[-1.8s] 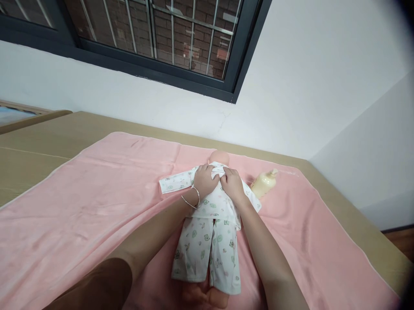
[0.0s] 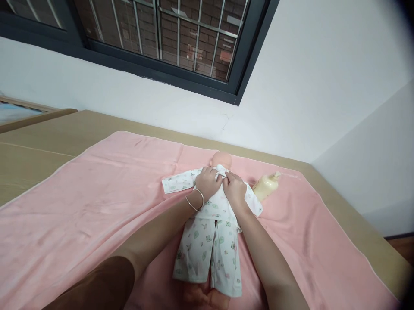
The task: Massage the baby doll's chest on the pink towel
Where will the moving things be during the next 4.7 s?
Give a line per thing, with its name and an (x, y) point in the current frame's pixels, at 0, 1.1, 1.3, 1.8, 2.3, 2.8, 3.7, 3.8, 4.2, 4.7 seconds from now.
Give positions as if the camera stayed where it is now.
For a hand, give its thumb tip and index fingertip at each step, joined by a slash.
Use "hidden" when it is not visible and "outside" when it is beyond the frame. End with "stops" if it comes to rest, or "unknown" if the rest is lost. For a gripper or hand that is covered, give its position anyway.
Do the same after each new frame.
left hand: (217, 175)/(217, 176) (216, 175)/(217, 167) (217, 175)/(221, 172) (217, 174)/(221, 171) (218, 172)/(220, 170) (214, 170)/(216, 163) (215, 170)/(217, 165) (215, 170)/(217, 165) (215, 170)/(218, 165) (226, 167)/(226, 163)
right hand: (228, 178)/(225, 173) (228, 178)/(223, 170) (228, 178)/(223, 173) (229, 177)/(224, 174) (227, 175)/(223, 169) (221, 177)/(217, 168) (217, 178)/(218, 168) (217, 179)/(218, 168) (220, 177)/(220, 167) (272, 169)/(272, 161)

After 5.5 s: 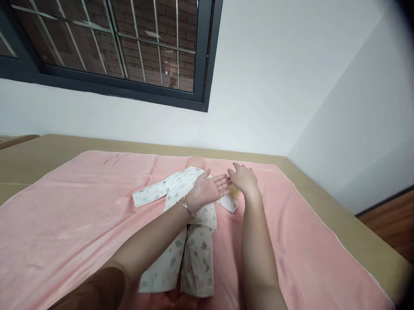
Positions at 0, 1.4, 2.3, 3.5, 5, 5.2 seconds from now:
left hand: (211, 170)/(226, 174) (182, 169)/(200, 168) (177, 170)/(196, 172) unknown
right hand: (231, 169)/(232, 166) (173, 203)/(178, 176) (155, 230)/(157, 185) (168, 210)/(166, 171) (187, 185)/(195, 174) (184, 189)/(189, 176)

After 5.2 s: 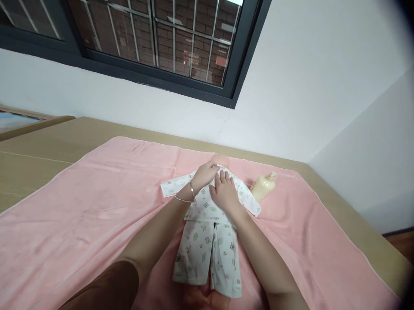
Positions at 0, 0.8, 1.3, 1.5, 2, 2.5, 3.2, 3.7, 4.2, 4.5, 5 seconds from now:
left hand: (218, 167)/(220, 170) (216, 168)/(215, 174) (214, 169)/(212, 176) (215, 173)/(213, 177) (217, 178)/(216, 171) (216, 178)/(217, 172) (217, 179)/(218, 176) (215, 179)/(217, 170) stops
right hand: (211, 185)/(216, 172) (217, 179)/(217, 170) (219, 177)/(220, 169) (219, 178)/(220, 170) (223, 180)/(224, 175) stops

